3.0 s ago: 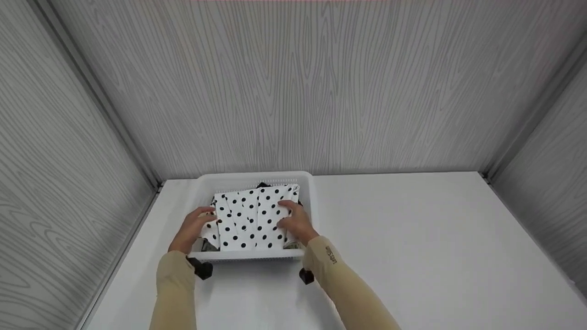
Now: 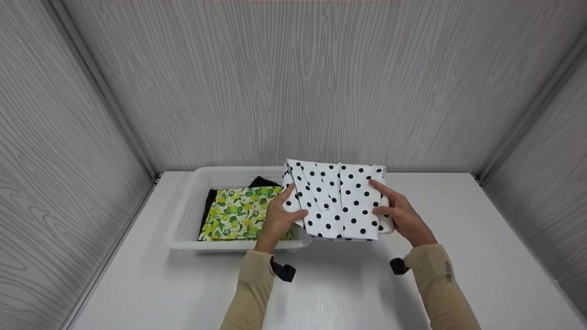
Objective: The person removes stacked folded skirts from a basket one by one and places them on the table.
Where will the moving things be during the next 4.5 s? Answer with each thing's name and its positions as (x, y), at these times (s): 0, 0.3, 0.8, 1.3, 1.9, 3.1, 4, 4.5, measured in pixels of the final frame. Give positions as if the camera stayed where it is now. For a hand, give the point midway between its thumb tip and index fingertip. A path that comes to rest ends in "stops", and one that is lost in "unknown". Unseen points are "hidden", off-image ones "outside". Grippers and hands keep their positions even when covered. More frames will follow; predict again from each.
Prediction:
white skirt with black polka dots: (337, 200) (347, 203) (357, 202) (364, 205) (361, 211) (360, 207) stops
left hand: (296, 192) (307, 193) (320, 194) (332, 199) (326, 211) (336, 211) (297, 197) (278, 196)
right hand: (366, 192) (376, 197) (384, 196) (390, 197) (396, 207) (396, 204) (372, 190) (356, 183)

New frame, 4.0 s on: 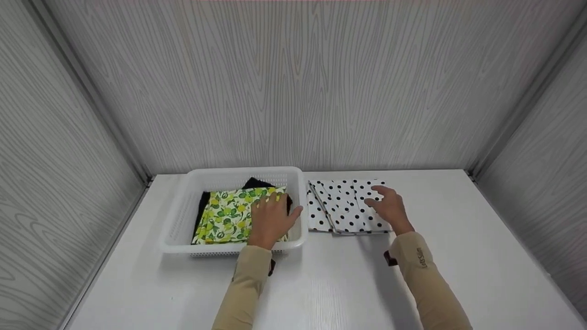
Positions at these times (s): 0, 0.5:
left hand: (290, 197) (271, 197)
right hand: (366, 189) (349, 182)

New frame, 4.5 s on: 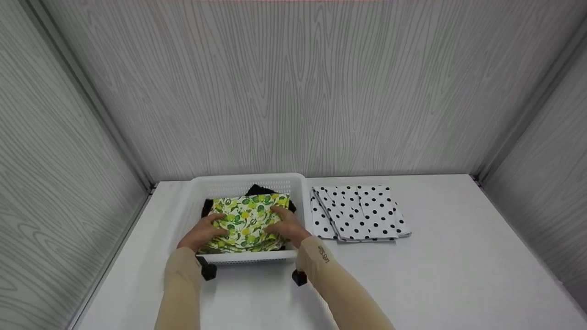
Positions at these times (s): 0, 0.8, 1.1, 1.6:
left hand: (225, 219) (219, 207) (223, 215) (223, 213)

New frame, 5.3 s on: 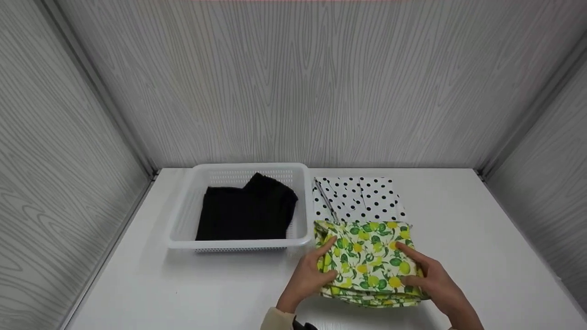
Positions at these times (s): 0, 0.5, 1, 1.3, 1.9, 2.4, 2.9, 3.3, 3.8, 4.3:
green and yellow lemon-print skirt: (366, 261) (371, 275) (367, 264) (366, 257) (366, 255) stops
left hand: (333, 248) (332, 262) (325, 259) (325, 252) (324, 249) (289, 223) (253, 214) (240, 211) (232, 211) (223, 211)
right hand: (393, 255) (396, 270) (392, 262) (390, 253) (397, 239) (378, 215) (353, 201) (332, 194) (303, 193) (282, 198)

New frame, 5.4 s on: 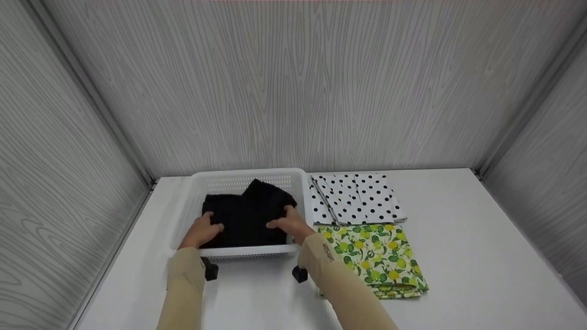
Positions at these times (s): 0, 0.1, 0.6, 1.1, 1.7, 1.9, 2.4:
left hand: (212, 215) (212, 215) (212, 214) (219, 215) (222, 214) (219, 211) (219, 202)
right hand: (272, 211) (273, 211) (272, 210) (268, 211) (264, 212) (265, 209) (270, 198)

